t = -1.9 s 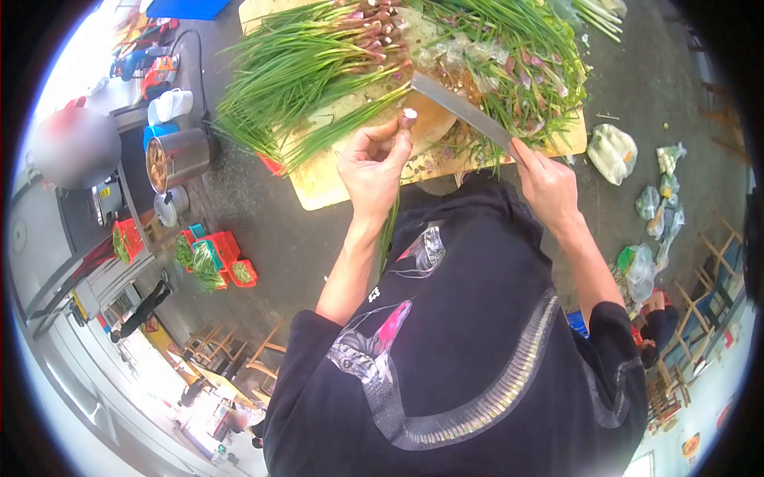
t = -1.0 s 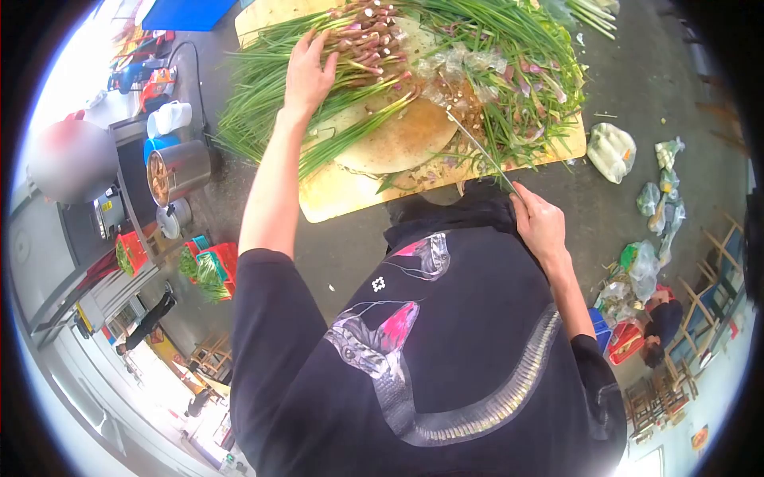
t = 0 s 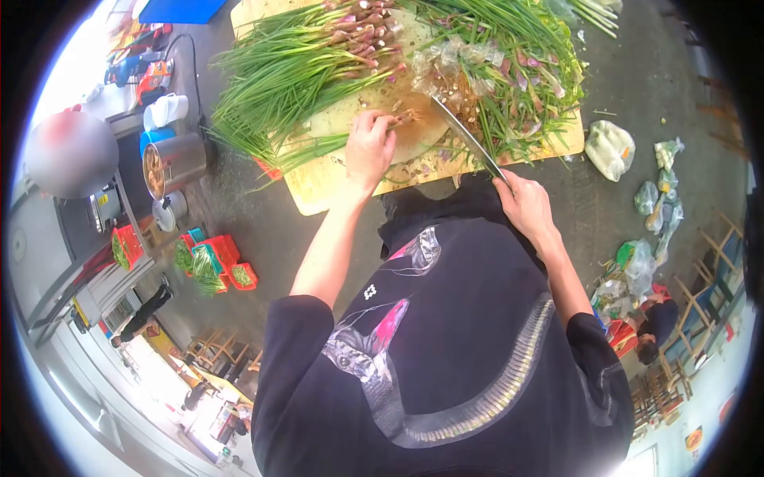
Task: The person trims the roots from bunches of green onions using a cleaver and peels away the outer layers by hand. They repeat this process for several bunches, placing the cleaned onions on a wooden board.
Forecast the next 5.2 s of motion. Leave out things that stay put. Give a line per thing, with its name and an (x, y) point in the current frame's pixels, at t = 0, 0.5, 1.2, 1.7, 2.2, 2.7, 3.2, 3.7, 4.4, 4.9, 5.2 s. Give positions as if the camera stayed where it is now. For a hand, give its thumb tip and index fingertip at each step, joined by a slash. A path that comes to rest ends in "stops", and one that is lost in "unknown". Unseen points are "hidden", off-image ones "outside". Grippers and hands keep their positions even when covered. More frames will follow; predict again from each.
steel cleaver: (473, 141) (469, 140) (479, 152) (476, 145) (462, 140) (458, 132) (458, 135) (465, 127) (475, 138) (468, 137) (459, 138)
small bunch of green onions: (340, 141) (347, 144) (341, 143) (341, 143) (344, 144) (346, 150) (353, 161) (358, 167) (363, 153) (352, 158) (345, 171)
single green onion: hidden hidden hidden hidden hidden (329, 138) (339, 118) stops
left hand: (391, 130)/(392, 120) (408, 134)/(402, 124) (395, 77)/(392, 65) (398, 89)/(392, 80) (406, 133)/(405, 123) (402, 137)/(404, 125) (408, 143)/(407, 133) (407, 144)/(402, 133) (407, 111)/(404, 104) (404, 114)/(400, 107) (404, 117)/(398, 114)
right hand: (499, 181)/(500, 174) (500, 180)/(502, 174) (503, 193)/(503, 184) (505, 186)/(505, 176) (498, 174)/(500, 173) (493, 170)/(500, 174) (496, 172)/(501, 173) (497, 165)/(499, 165) (503, 182)/(504, 181) (497, 182)/(497, 179) (489, 182)/(490, 180)

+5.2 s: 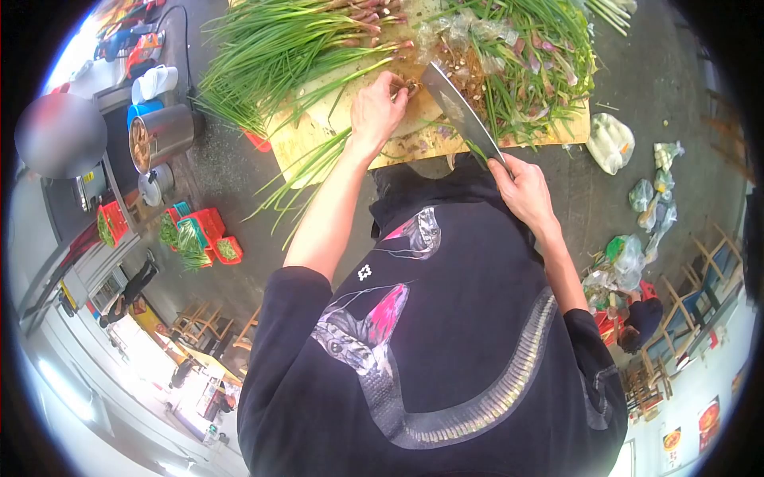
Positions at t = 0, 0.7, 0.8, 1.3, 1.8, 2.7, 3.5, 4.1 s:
steel cleaver: (464, 116) (458, 112) (452, 113) (440, 113) (440, 113) (437, 110) (471, 101) (467, 107)
small bunch of green onions: (339, 143) (340, 141) (339, 139) (340, 137) (343, 136) (345, 138) (353, 143) (270, 21)
left hand: (406, 89)/(400, 86) (416, 101)/(403, 94) (416, 100)/(403, 94) (417, 103)/(405, 93) (415, 103)/(405, 94) (417, 98)/(406, 94) (406, 119)/(398, 102) (330, 1)/outside
right hand: (493, 164)/(493, 162) (489, 155)/(490, 149) (489, 155)/(490, 149) (481, 155)/(483, 141) (482, 155)/(484, 145) (481, 149)/(486, 151) (500, 142)/(504, 145) (493, 149)/(499, 155)

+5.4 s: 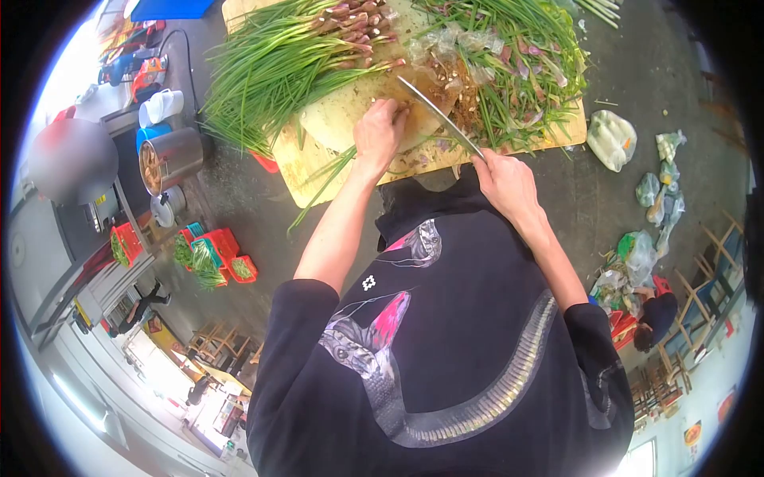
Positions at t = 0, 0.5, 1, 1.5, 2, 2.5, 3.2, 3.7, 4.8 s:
steel cleaver: (445, 120) (437, 122) (427, 116) (464, 101) (465, 99) (463, 97) (471, 98) (568, 203) (594, 204)
single green onion: (345, 159) (343, 157) (346, 159) (280, 76) hidden hidden hidden hidden hidden
left hand: (407, 112)/(400, 109) (407, 113)/(400, 109) (405, 114)/(399, 110) (349, 37)/(353, 24) (350, 83)/(307, 22) (339, 81)/(314, 34) (356, 247)/(340, 251) (404, 65)/(400, 58) outside
right hand: (477, 159)/(483, 160) (473, 159)/(482, 163) (464, 153)/(473, 158) (490, 142)/(500, 150) (488, 144)/(498, 151) (488, 145)/(498, 151) (494, 139)/(503, 146) (563, 243)/(563, 246) (593, 229)/(594, 242)

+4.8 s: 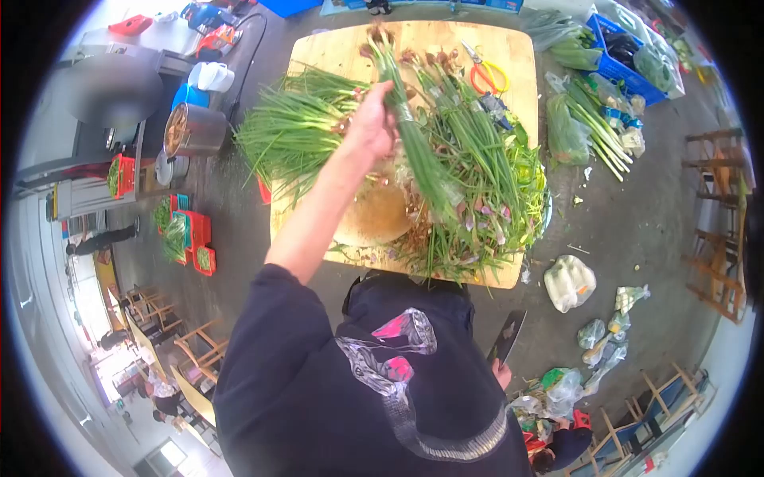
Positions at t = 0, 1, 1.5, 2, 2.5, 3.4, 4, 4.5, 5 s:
steel cleaver: (507, 337) (474, 343) (462, 246) (451, 237) (444, 227) (352, 333) (397, 310) (398, 289) (401, 276)
taped bundle of green onions: (408, 129) (317, 198) (319, 196) (314, 191) (286, 241) (330, 273) (340, 266) (360, 248) (369, 246)
left hand: (389, 81)/(404, 87) (334, 209)/(338, 194) (344, 216)/(332, 209) (360, 207)/(365, 208) (306, 279)/(312, 266) (316, 298)/(350, 307) (343, 314)/(368, 308) (365, 303)/(387, 290) (370, 296)/(394, 293)
right hand: (497, 357)/(496, 367) (460, 362)/(453, 371) (456, 294)/(456, 297) (456, 280)/(457, 281) (455, 270)/(455, 282) (346, 368)/(346, 360) (382, 356)/(382, 347) (395, 342)/(396, 333) (402, 332)/(400, 327)

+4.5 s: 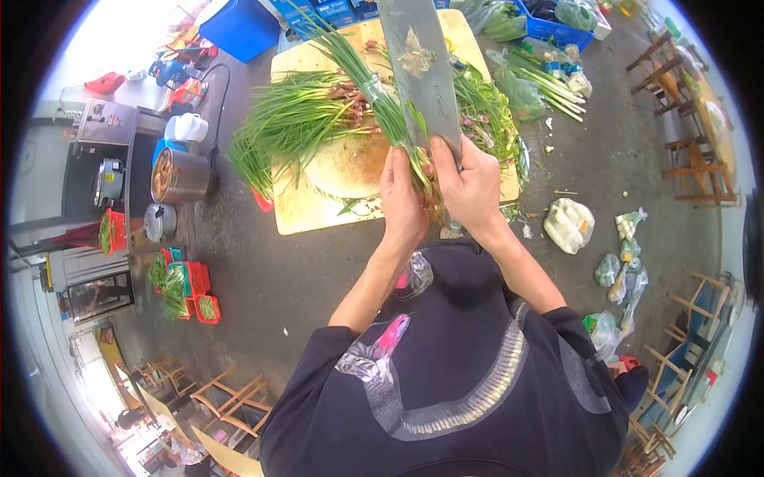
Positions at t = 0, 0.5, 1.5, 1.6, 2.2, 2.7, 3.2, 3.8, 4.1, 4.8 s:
steel cleaver: (424, 81) (423, 74) (410, 68) (403, 69) (395, 83) (391, 80) (383, 69) (458, 82) (490, 104) (455, 142)
taped bundle of green onions: (382, 101) (388, 105) (363, 115) (363, 117) (365, 123) (371, 128) (380, 132) (366, 127) (386, 99) (369, 106)
left hand: (396, 149)/(412, 138) (398, 150)/(419, 145) (358, 142)/(396, 133) (356, 145)/(399, 139) (358, 152)/(408, 160) (375, 157)/(408, 143) (386, 160)/(407, 144) (382, 123)/(386, 125) (393, 109)/(378, 105) (379, 104)/(384, 107)
right hand: (436, 143)/(434, 147) (438, 132)/(435, 143) (422, 116)/(419, 140) (418, 119)/(416, 143) (411, 139)/(415, 152) (407, 134)/(404, 138) (397, 106)/(399, 122) (470, 123)/(468, 142) (492, 141)/(487, 156) (455, 178)/(449, 192)

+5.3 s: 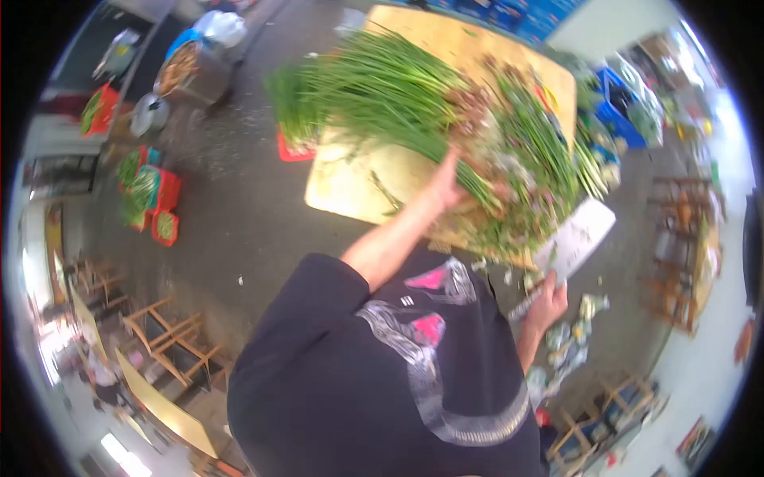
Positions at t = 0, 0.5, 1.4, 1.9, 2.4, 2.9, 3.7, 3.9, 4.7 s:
steel cleaver: (573, 242) (577, 254) (532, 238) (516, 237) (499, 224) (503, 225) (485, 216) (482, 217) (484, 222)
taped bundle of green onions: (427, 149) (419, 167) (407, 163) (406, 166) (402, 167) (399, 162) (399, 158) (400, 148) (386, 152)
left hand: (459, 142)/(480, 157) (415, 149)/(424, 151) (445, 184)/(451, 172) (449, 198)/(450, 183) (451, 197)/(450, 185) (453, 182)/(448, 174) (456, 172)/(454, 165) (455, 160)/(455, 157) (437, 163)/(431, 158)
right hand: (554, 272)/(545, 273) (560, 280)/(548, 288) (529, 279)/(533, 270) (518, 277)/(522, 269) (508, 264)/(511, 255) (513, 264)/(515, 256) (493, 238)/(487, 247) (488, 242)/(484, 251) (496, 252)/(501, 266)

